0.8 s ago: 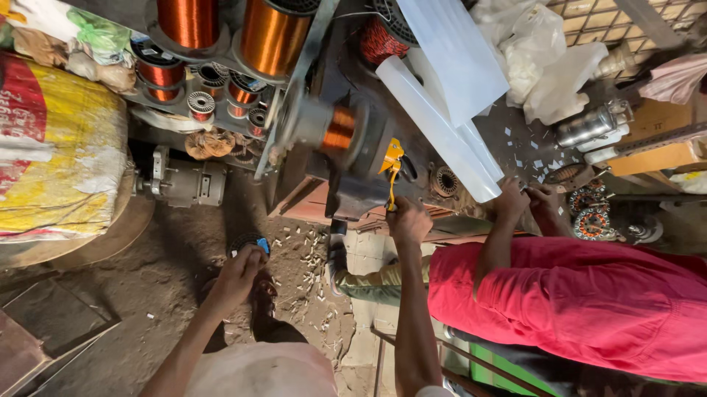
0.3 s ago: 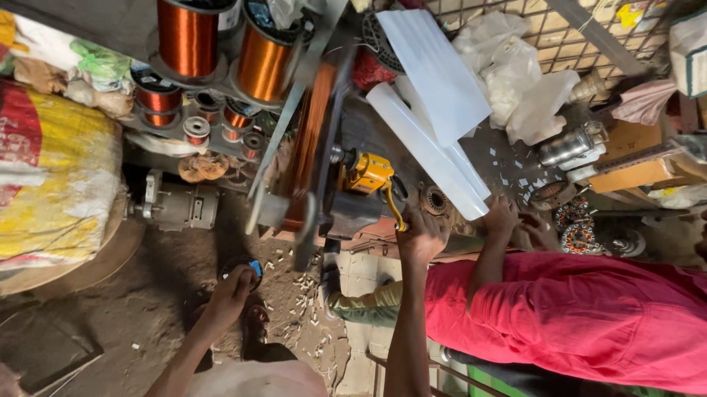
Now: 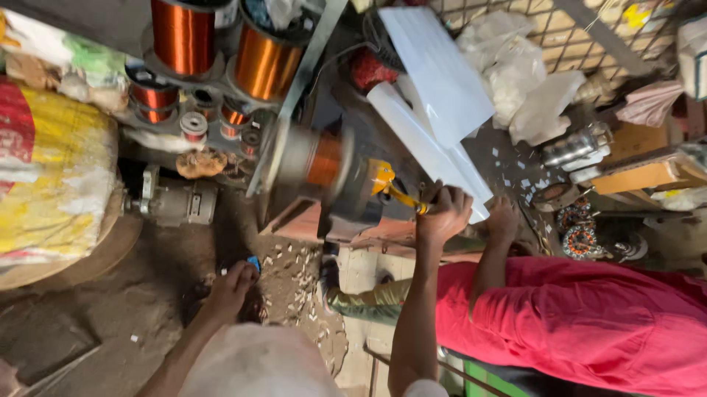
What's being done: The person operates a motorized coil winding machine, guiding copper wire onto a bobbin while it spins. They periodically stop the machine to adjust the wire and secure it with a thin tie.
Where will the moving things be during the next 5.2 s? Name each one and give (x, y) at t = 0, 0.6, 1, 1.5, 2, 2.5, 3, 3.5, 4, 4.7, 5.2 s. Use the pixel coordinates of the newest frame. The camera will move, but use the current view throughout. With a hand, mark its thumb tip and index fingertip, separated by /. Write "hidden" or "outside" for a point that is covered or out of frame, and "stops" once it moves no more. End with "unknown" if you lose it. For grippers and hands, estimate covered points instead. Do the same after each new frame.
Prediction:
yellow crank handle: (405, 200) (405, 175) (393, 195) (397, 216) (403, 175) (386, 200) (410, 189) (386, 191) (414, 199) (390, 211) (406, 173)
winding frame with copper coil: (320, 160) (323, 191) (319, 167) (323, 138) (318, 148) (308, 147) (313, 181) (333, 140) (310, 164) (310, 148) (331, 138)
left hand: (249, 274)/(252, 275) (249, 283)/(253, 286) (245, 309)/(248, 313) (239, 311)/(242, 314) (240, 310)/(242, 314) (238, 317)/(243, 317) (240, 314)/(244, 315) (240, 323)/(244, 322) (241, 313)/(244, 313) (235, 321)/(239, 320) (236, 318)/(239, 317)
right hand: (437, 184)/(435, 194) (417, 148)/(416, 160) (390, 197)/(396, 195) (411, 215)/(416, 225) (414, 153)/(415, 161) (392, 219)/(392, 214) (432, 160)/(433, 173) (391, 204)/(391, 200) (438, 174)/(438, 193) (398, 224)/(397, 224) (415, 161)/(417, 156)

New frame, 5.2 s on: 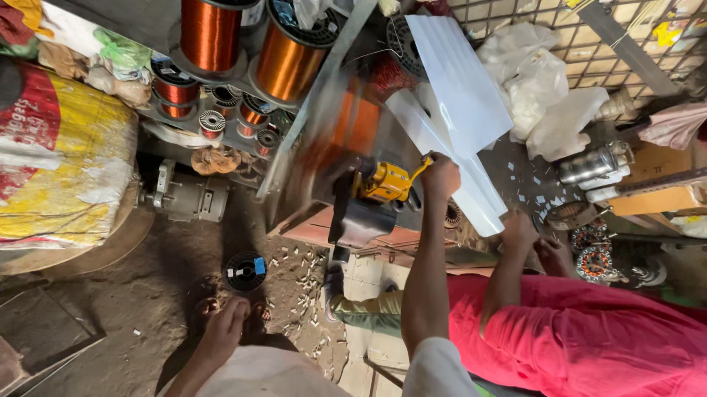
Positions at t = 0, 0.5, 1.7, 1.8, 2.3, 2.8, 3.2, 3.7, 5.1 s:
yellow crank handle: (419, 171) (402, 210) (422, 197) (422, 183) (392, 198) (419, 176) (399, 194) (403, 217) (394, 216)
winding frame with copper coil: (345, 132) (323, 155) (324, 143) (321, 143) (317, 140) (333, 123) (327, 172) (314, 144) (313, 147)
left hand: (242, 306)/(245, 305) (241, 316)/(242, 312) (242, 312)/(242, 312) (243, 310)/(243, 312) (238, 314)/(241, 310) (245, 295)/(246, 296) (246, 297)/(247, 297) (246, 290)/(248, 294) (250, 290)/(252, 291)
right hand: (429, 159)/(431, 154) (413, 222)/(414, 224) (448, 176)/(442, 193) (440, 162)/(437, 170) (397, 220)/(395, 216) (437, 150)/(440, 161) (398, 190)/(405, 184) (418, 218)/(417, 230) (402, 228)/(400, 230)

